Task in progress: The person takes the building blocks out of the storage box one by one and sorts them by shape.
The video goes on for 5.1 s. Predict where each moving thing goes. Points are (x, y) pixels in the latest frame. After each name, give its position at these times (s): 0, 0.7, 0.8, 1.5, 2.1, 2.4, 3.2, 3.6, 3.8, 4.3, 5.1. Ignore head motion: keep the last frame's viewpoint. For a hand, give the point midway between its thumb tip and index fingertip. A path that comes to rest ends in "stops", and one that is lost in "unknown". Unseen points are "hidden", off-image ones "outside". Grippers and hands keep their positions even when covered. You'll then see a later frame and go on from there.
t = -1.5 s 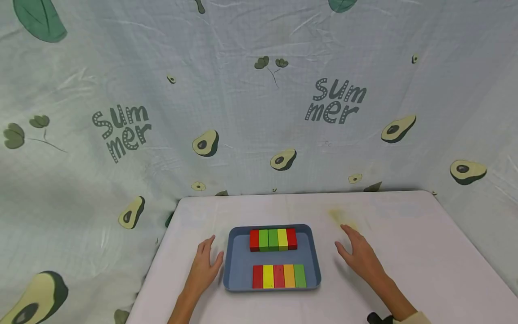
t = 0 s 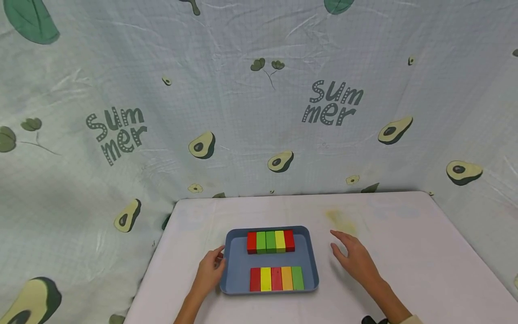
right hand: (328, 238) (325, 238) (324, 238) (324, 236) (315, 237) (312, 238) (300, 240) (298, 240) (297, 240) (295, 242) (289, 243)

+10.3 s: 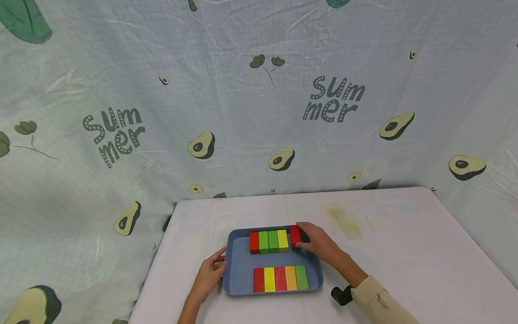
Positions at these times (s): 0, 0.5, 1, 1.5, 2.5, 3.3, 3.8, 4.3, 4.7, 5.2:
red wooden block: (295, 236) (299, 232) (305, 232) (312, 232) (329, 234) (330, 241) stops

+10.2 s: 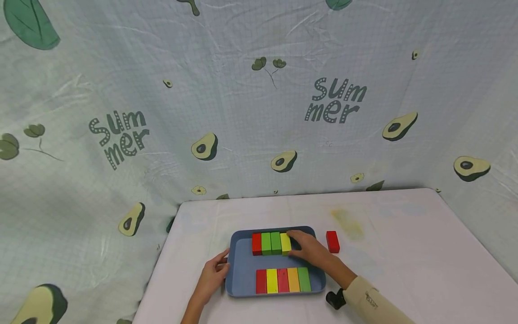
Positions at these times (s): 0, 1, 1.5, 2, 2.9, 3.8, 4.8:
yellow wooden block: (286, 244) (286, 244) (287, 244) (289, 243) (301, 231) (325, 226) (345, 226)
right hand: (283, 243) (282, 244) (284, 244) (286, 243) (299, 230) (325, 224) (344, 226)

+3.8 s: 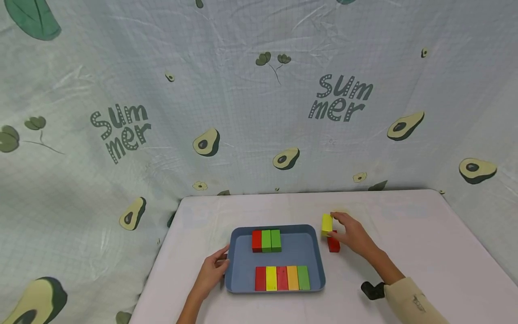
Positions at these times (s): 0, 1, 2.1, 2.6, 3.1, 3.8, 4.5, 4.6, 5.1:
yellow wooden block: (327, 225) (346, 225) (349, 237) stops
right hand: (326, 223) (345, 226) (347, 236) (347, 237) (347, 234) (336, 229) (311, 229) (309, 230) (298, 233)

